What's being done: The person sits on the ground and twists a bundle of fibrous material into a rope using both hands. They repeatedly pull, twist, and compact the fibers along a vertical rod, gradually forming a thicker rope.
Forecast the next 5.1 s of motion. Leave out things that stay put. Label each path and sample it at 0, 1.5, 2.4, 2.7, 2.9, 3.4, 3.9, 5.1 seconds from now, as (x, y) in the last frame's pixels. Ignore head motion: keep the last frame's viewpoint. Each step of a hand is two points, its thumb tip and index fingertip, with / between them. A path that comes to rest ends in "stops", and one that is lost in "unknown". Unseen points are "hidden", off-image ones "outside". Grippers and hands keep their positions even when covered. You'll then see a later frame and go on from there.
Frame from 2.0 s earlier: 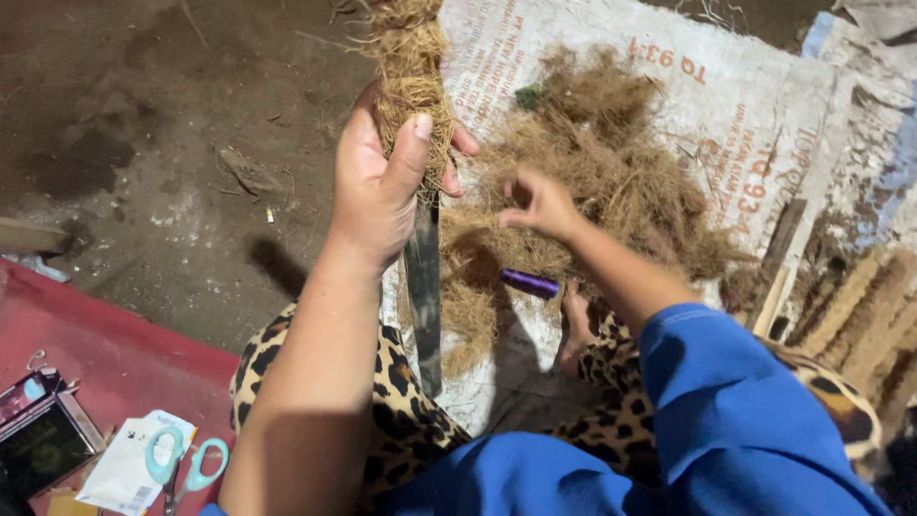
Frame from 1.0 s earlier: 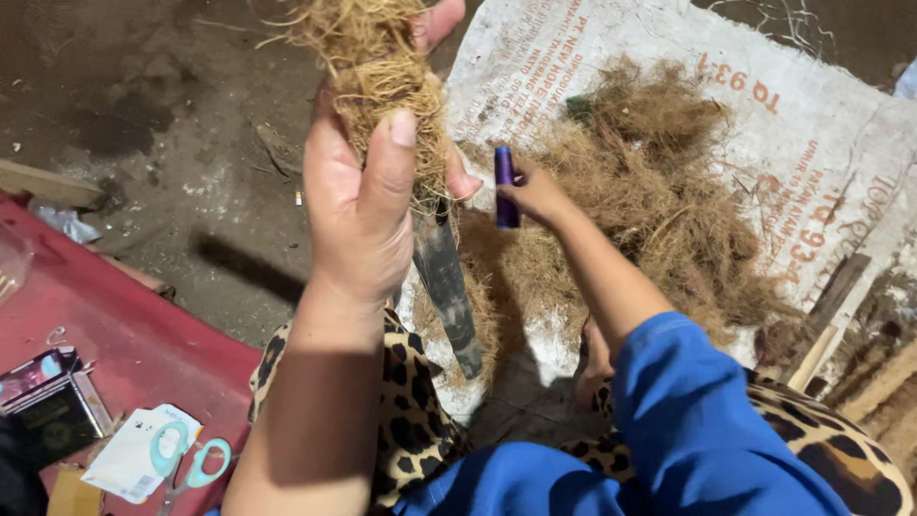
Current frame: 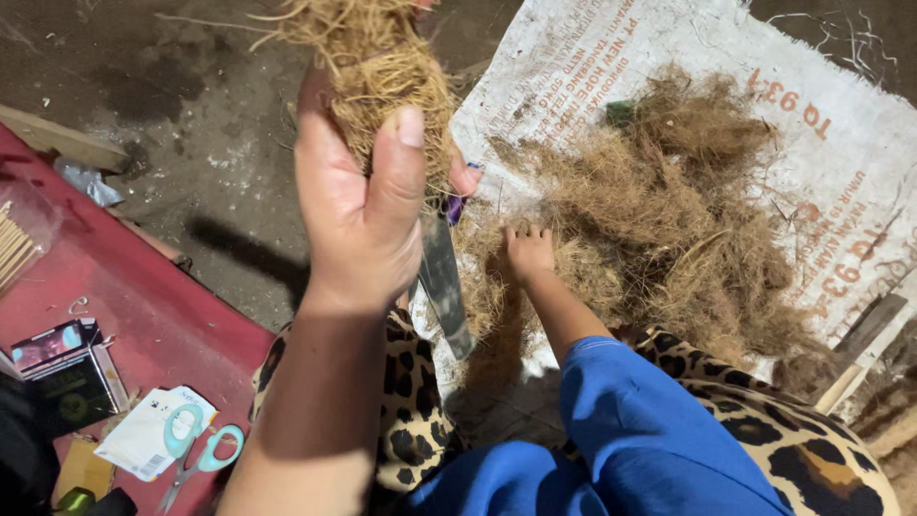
dark rod wrapped in coconut fiber: (394, 97) (468, 131) (492, 125) (503, 123) (512, 138) (554, 144) (528, 153) (557, 183)
handful of loose coconut fiber: (509, 280) (521, 291) (673, 294) (673, 283) (679, 288) (613, 265) (566, 277) (585, 288)
left hand: (412, 113)/(390, 54) (508, 136)/(489, 76) (513, 133)/(506, 58) (523, 140)/(515, 59) (536, 155)/(539, 82) (575, 183)/(570, 126) (540, 170)/(544, 100) (553, 196)/(584, 122)
right hand: (506, 260)/(508, 230) (523, 312)/(514, 288) (752, 314)/(745, 254) (750, 327)/(734, 282) (711, 312)/(727, 280) (623, 259)/(651, 189) (588, 265)/(570, 191) (550, 266)/(591, 189)

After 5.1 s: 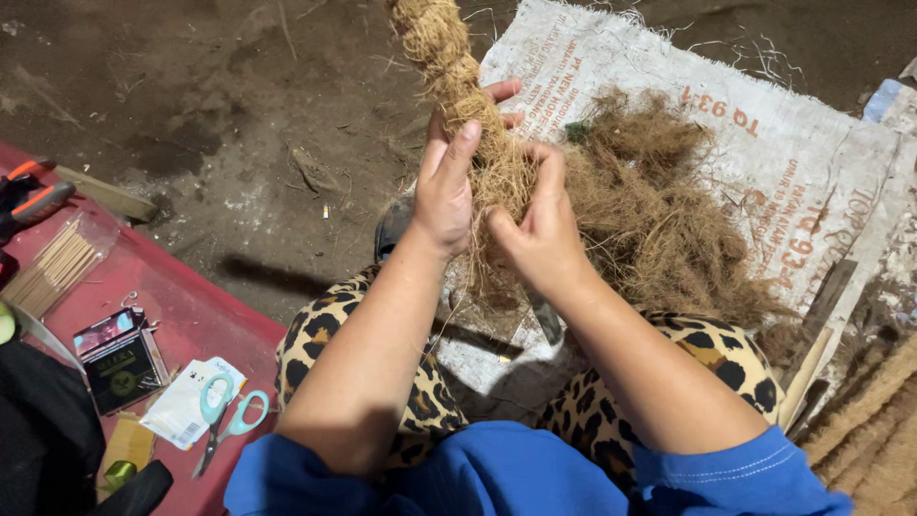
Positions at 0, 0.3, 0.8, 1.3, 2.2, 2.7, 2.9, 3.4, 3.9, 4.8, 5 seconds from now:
dark rod wrapped in coconut fiber: (477, 122) (480, 126) (484, 128) (481, 131) (553, 129) (529, 133) (520, 134) (538, 128) (603, 119) (557, 135) (532, 140)
handful of loose coconut fiber: (502, 186) (504, 189) (495, 195) (495, 195) (547, 174) (531, 178) (517, 182) (523, 177) (564, 214) (550, 202) (532, 203)
left hand: (470, 122)/(492, 83) (470, 120)/(488, 81) (476, 123)/(486, 83) (472, 126)/(497, 78) (519, 209)/(515, 170) (530, 195)/(499, 147) (513, 203)/(482, 162) (533, 199)/(509, 167) (564, 225)/(541, 208) (547, 225)/(515, 160) (516, 190)/(509, 139)
right hand: (497, 209)/(520, 149) (506, 197)/(528, 155) (503, 190)/(520, 183) (494, 192)/(506, 146) (544, 161)/(569, 117) (515, 174)/(522, 146) (510, 180)/(515, 153) (535, 173)/(536, 139) (584, 138)/(600, 91) (541, 174)/(553, 125) (515, 184)/(524, 138)

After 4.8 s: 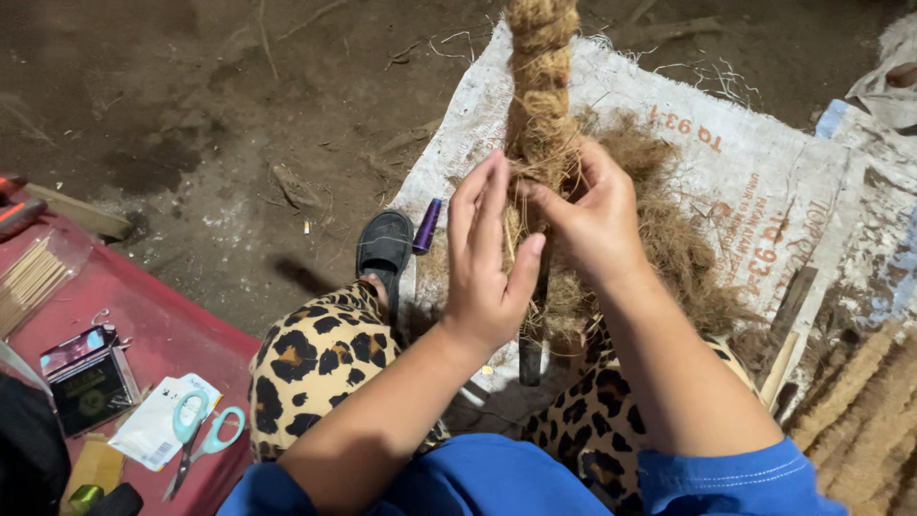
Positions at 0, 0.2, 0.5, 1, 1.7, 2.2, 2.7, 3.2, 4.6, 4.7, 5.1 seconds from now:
dark rod wrapped in coconut fiber: (543, 151) (518, 155) (505, 165) (462, 165) (433, 161) (429, 160) (419, 162) (424, 163) (408, 160) stops
handful of loose coconut fiber: (537, 215) (519, 216) (507, 223) (492, 238) (496, 246) (495, 263) (486, 243) (477, 239) (468, 222) stops
left hand: (535, 239)/(503, 174) (504, 203)/(496, 153) (509, 200)/(496, 159) (498, 190)/(495, 164) (466, 169)/(466, 193) (448, 164)/(452, 193) (443, 156)/(449, 186) (453, 166)/(450, 162) (428, 152)/(413, 136) (419, 151)/(414, 150) (423, 152)/(424, 148)
right hand: (528, 188)/(539, 141) (503, 198)/(510, 153) (499, 202)/(496, 166) (502, 209)/(504, 186) (533, 179)/(520, 158) (495, 231)/(490, 237) (511, 195)/(510, 209) (483, 247)/(494, 203) (491, 239)/(490, 239) (482, 246)/(485, 242) (470, 246)/(491, 220)

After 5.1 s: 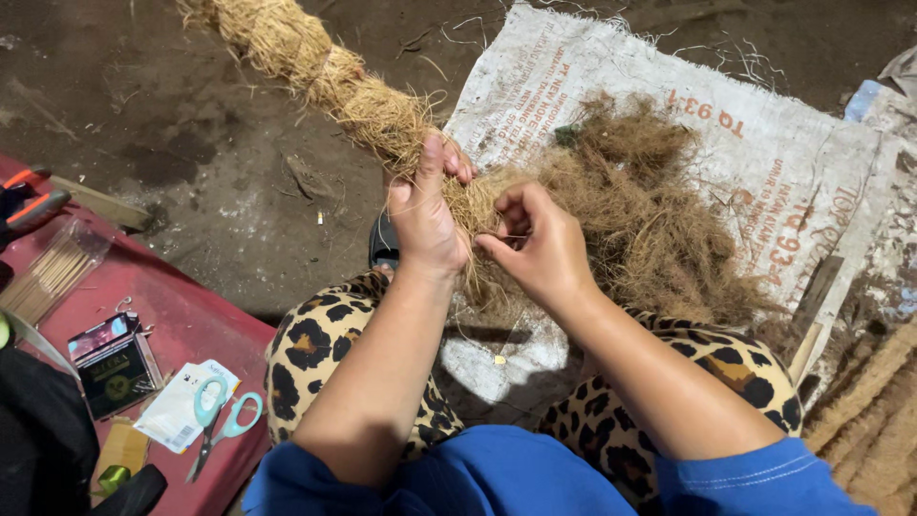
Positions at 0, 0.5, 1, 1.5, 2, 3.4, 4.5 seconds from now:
dark rod wrapped in coconut fiber: (411, 151) (418, 149) (433, 146) (511, 161) (537, 153) (545, 153) (511, 159)
handful of loose coconut fiber: (474, 209) (479, 209) (482, 211) (517, 198) hidden hidden hidden
left hand: (431, 141)/(432, 138) (434, 137)/(445, 153) (446, 140)/(460, 161) (450, 156)/(439, 115) (564, 266)/(511, 185) (542, 224)/(547, 197) (526, 218)/(524, 165)
right hand: (480, 237)/(500, 210) (482, 236)/(498, 194) (484, 244)/(498, 197) (515, 215)/(527, 151) (521, 186)/(539, 132) (529, 187)/(549, 127) (548, 206)/(552, 205)

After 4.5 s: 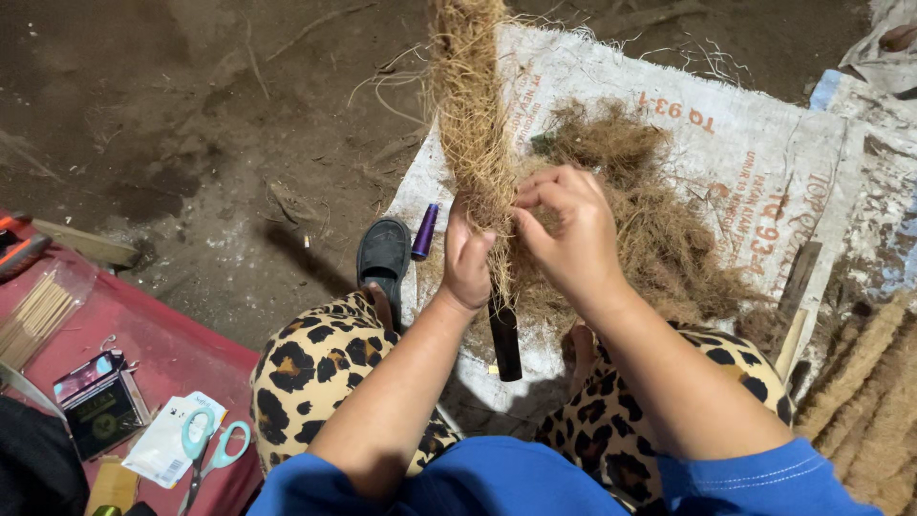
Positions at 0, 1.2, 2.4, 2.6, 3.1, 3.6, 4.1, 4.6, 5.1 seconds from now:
dark rod wrapped in coconut fiber: (481, 172) (503, 174) (519, 174) (521, 176) (534, 180) (471, 180) (466, 181) (480, 182) (491, 182)
left hand: (500, 228)/(495, 177) (515, 231)/(510, 206) (521, 232)/(523, 205) (522, 232)/(523, 206) (533, 239)/(517, 200) (458, 201)/(403, 137) (448, 192)/(440, 170) (453, 185)/(429, 178) (462, 185)/(450, 187)
right hand: (520, 215)/(524, 213) (525, 173)/(537, 171) (538, 181)/(534, 158) (534, 177)/(529, 163) (543, 187)/(541, 169) (491, 220)/(489, 196) (495, 227)/(485, 197) (504, 226)/(495, 198) (506, 227)/(503, 189)

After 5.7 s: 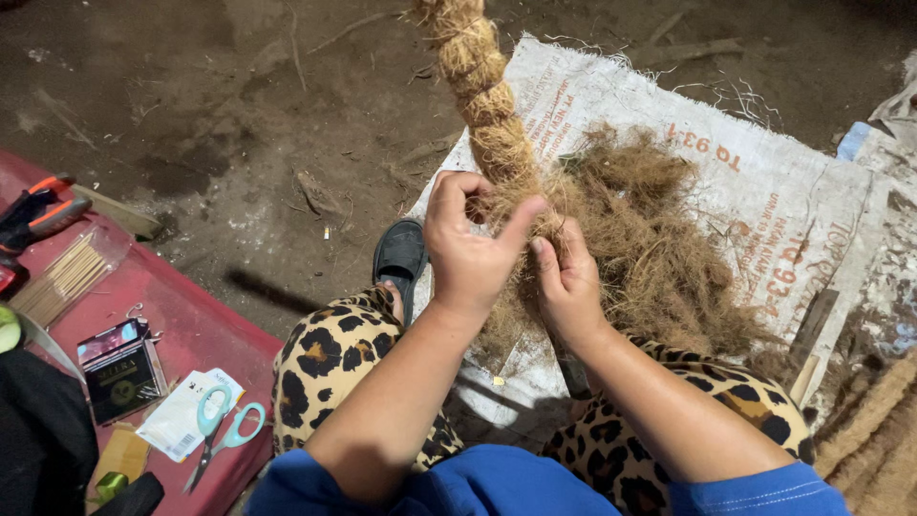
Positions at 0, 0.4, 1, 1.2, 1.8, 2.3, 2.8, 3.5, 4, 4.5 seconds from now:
dark rod wrapped in coconut fiber: (516, 186) (527, 189) (505, 193) (497, 194) (485, 194) (489, 189) (486, 187) (495, 205) (489, 215) (480, 216)
left hand: (535, 200)/(492, 190) (502, 189)/(492, 185) (473, 188)/(466, 193) (459, 192)/(460, 200) (445, 187)/(459, 202) (531, 214)/(477, 178) (522, 204)/(517, 181) (515, 250)/(527, 243) (485, 261)/(512, 275) (479, 263)/(506, 279)
right hand: (538, 242)/(537, 220) (541, 239)/(541, 211) (527, 251)/(525, 221) (522, 256)/(519, 230) (518, 262)/(515, 240) (526, 259)/(523, 232) (525, 260)/(524, 235) (600, 218)/(591, 175) (538, 221)/(510, 185) (538, 251)/(501, 239)

